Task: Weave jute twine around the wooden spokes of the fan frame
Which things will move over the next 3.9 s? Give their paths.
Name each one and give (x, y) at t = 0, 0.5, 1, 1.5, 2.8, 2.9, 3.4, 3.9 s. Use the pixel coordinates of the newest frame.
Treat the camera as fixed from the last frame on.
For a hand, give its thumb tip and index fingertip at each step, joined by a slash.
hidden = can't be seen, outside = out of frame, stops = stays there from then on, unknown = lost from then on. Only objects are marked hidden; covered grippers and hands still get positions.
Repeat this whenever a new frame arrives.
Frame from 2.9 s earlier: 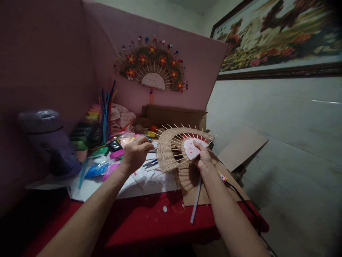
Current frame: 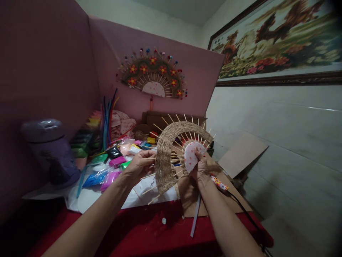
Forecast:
jute-woven fan frame with wooden spokes: (186, 148) (186, 147) (188, 144) (189, 142) (185, 143) stops
left hand: (160, 160)/(154, 159) (159, 155)/(154, 154) (151, 149)/(154, 147) (148, 148)/(148, 146) (147, 148)/(147, 147) (148, 148)/(147, 148) (148, 147)/(141, 148) (151, 150)/(147, 151)

